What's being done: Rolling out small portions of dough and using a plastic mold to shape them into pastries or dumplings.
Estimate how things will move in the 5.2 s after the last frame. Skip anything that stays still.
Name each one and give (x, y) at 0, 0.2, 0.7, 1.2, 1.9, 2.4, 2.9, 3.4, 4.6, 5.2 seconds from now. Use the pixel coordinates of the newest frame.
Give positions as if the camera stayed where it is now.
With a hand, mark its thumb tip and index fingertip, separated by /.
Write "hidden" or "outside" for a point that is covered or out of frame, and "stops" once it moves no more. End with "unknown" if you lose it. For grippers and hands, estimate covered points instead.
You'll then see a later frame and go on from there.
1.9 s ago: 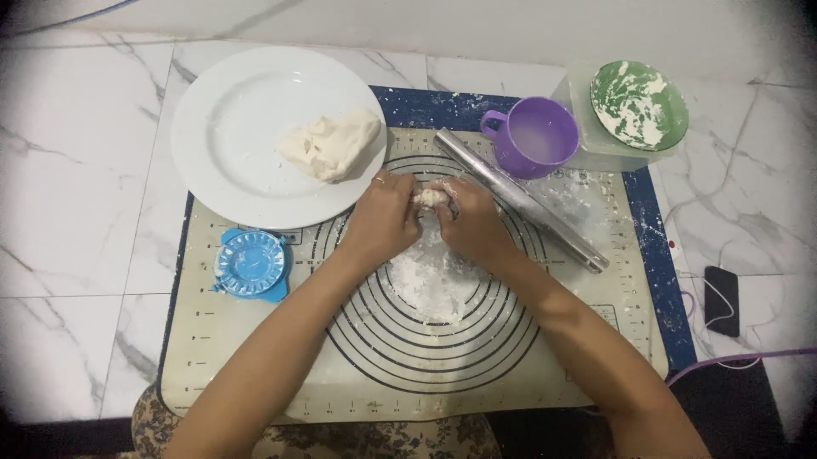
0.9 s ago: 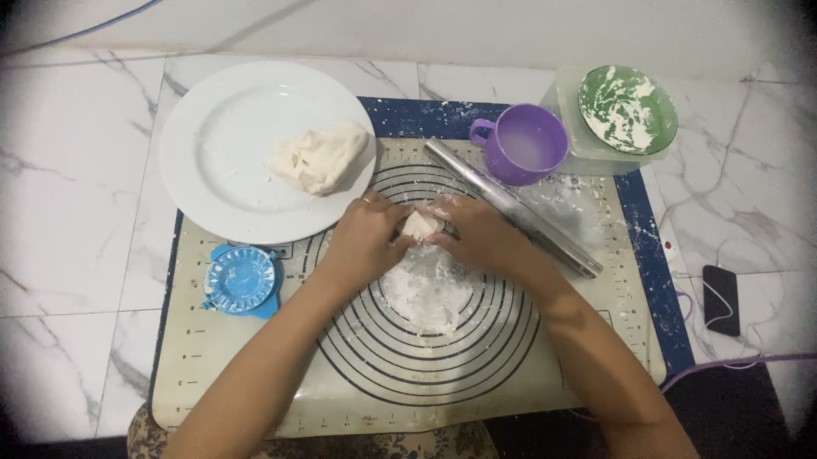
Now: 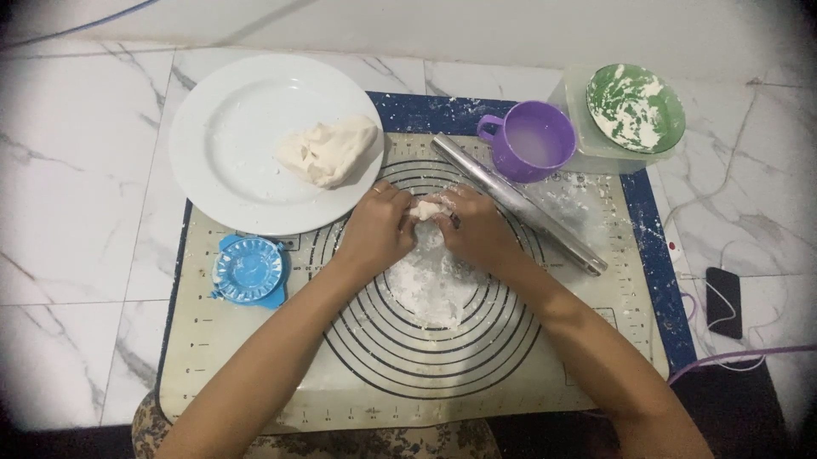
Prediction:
left hand: (414, 216)/(412, 208) (415, 212)/(412, 207) (413, 218)/(415, 205) (420, 226)/(419, 205) (424, 243)/(415, 197) (412, 217)/(408, 207) (408, 212)/(405, 203) (410, 212)/(407, 201) (418, 211)/(421, 197) (426, 235)/(420, 207)
right hand: (430, 215)/(430, 203) (432, 209)/(429, 201) (450, 230)/(435, 208) (433, 241)/(432, 203) (432, 235)/(430, 198) (425, 216)/(428, 197) (417, 201)/(422, 191) (425, 205)/(423, 190) (433, 225)/(422, 193) (428, 219)/(430, 195)

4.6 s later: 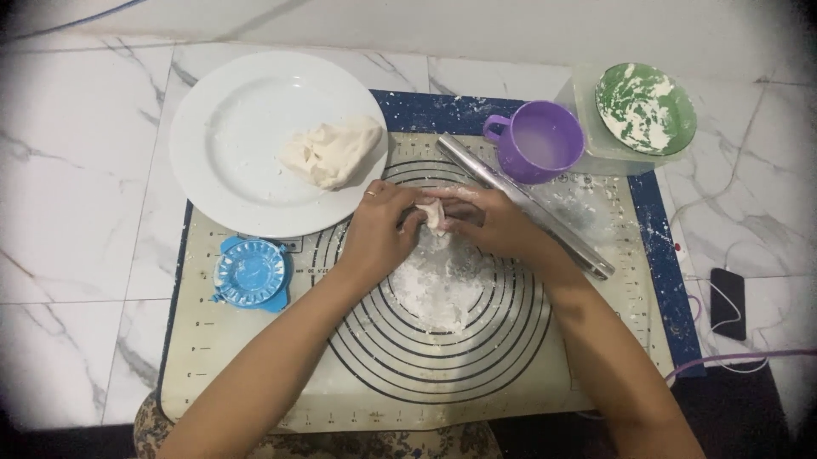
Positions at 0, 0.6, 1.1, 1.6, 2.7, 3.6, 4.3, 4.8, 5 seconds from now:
small dough ball: (433, 215) (435, 210) (435, 203) (436, 205) (436, 216) (438, 207) (446, 205) (435, 210) (434, 209)
left hand: (422, 213)/(426, 199) (430, 238)/(424, 209) (427, 234)/(420, 202) (433, 229)/(424, 204) (434, 233)/(431, 200) (432, 215)/(426, 204) (421, 205)/(419, 183) (428, 220)/(428, 206) (426, 216)/(424, 208)
right hand: (437, 228)/(426, 195) (433, 221)/(435, 196) (431, 210)/(433, 196) (433, 208)/(438, 197) (445, 230)/(440, 203) (442, 213)/(440, 198) (452, 201)/(452, 202) (432, 212)/(442, 214) (440, 210)/(445, 212)

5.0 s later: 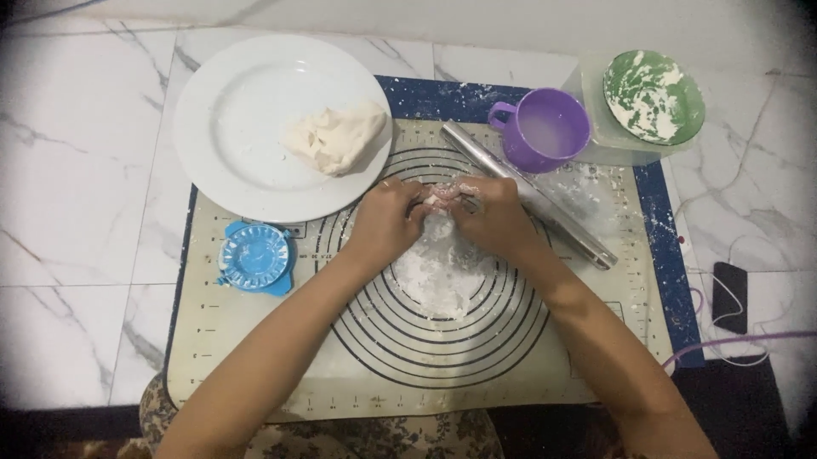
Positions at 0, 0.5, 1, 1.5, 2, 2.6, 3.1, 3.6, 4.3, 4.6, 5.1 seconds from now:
left hand: (428, 207)/(425, 199) (421, 207)/(424, 186) (426, 215)/(429, 191) (428, 207)/(426, 204) (428, 215)/(431, 190) (435, 219)/(426, 197) (431, 216)/(425, 200) (427, 227)/(425, 199) (429, 225)/(426, 204) (424, 221)/(431, 194) (434, 229)/(436, 192)
right hand: (441, 201)/(446, 203) (442, 209)/(446, 174) (435, 203)/(441, 188) (437, 196)/(444, 191) (440, 209)/(452, 187) (436, 205)/(441, 193) (444, 218)/(437, 192) (439, 216)/(438, 193) (440, 222)/(443, 203) (447, 218)/(447, 190) (448, 215)/(449, 194)

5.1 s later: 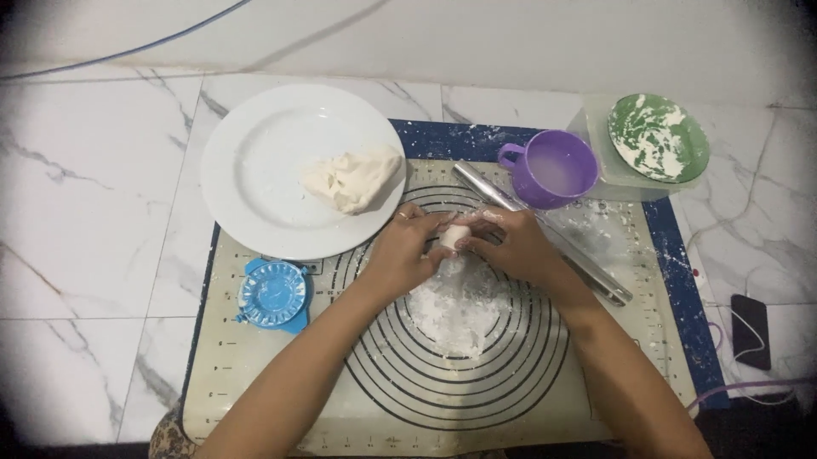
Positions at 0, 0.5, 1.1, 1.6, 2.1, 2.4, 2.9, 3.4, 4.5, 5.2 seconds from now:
left hand: (446, 256)/(448, 221) (443, 252)/(444, 218) (438, 266)/(440, 231) (442, 263)/(436, 239) (447, 258)/(446, 236) (444, 261)/(446, 242) (439, 253)/(437, 229) (441, 266)/(437, 237) stops
right hand: (460, 243)/(460, 223) (456, 244)/(459, 228) (458, 255)/(456, 232) (456, 250)/(455, 240) (455, 249)/(457, 236) (461, 256)/(462, 252) (454, 255)/(452, 230) (450, 258)/(454, 246) (457, 252)/(457, 235) (455, 263)/(455, 231)

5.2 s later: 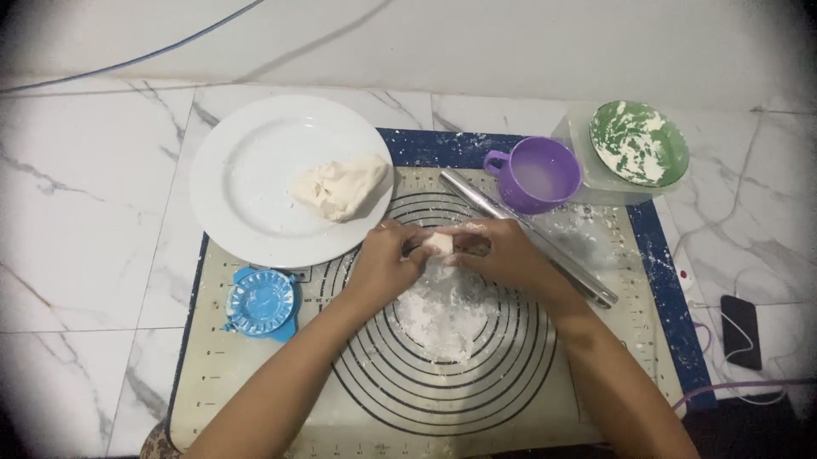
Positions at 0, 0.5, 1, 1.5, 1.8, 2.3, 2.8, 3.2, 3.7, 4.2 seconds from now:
left hand: (432, 251)/(428, 240) (430, 256)/(428, 226) (428, 252)/(432, 235) (430, 247)/(429, 229) (430, 258)/(429, 228) (431, 257)/(426, 227) (431, 263)/(430, 234) (432, 252)/(430, 227) (433, 268)/(430, 237) (437, 258)/(424, 226)
right hand: (446, 266)/(445, 234) (438, 249)/(441, 231) (439, 250)/(443, 240) (433, 249)/(438, 226) (440, 237)/(442, 221) (441, 247)/(442, 226) (439, 248)/(446, 242) (441, 260)/(440, 229) (439, 248)/(442, 238) (443, 264)/(441, 234)

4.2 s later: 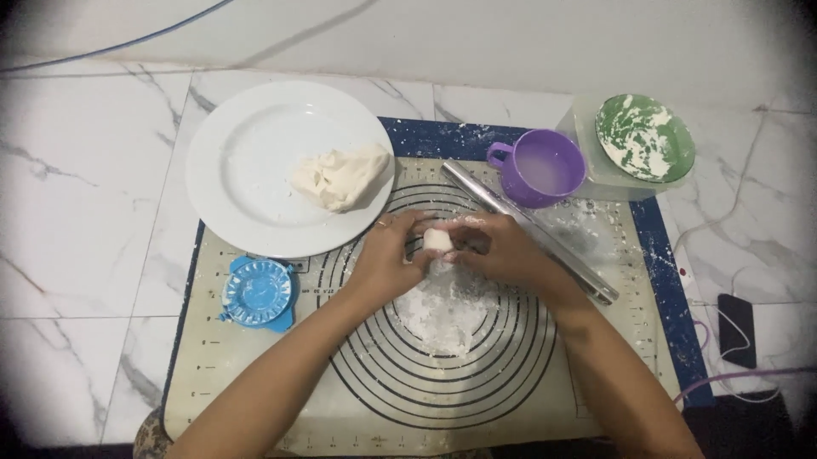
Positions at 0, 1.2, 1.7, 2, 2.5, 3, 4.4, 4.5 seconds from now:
small dough ball: (438, 241) (437, 246) (441, 246) (441, 250) (442, 248) (444, 259) (443, 246) (442, 246)
left hand: (439, 255)/(426, 223) (434, 256)/(428, 215) (436, 268)/(429, 237) (442, 264)/(436, 240) (452, 258)/(440, 223) (455, 244)/(452, 235) (425, 242)/(434, 227) (428, 248)/(434, 229)
right hand: (445, 261)/(443, 231) (444, 250)/(439, 242) (450, 246)/(447, 231) (449, 248)/(447, 239) (504, 186)/(462, 192) (506, 187)/(444, 204) (454, 237)/(454, 217) (447, 243)/(447, 231)

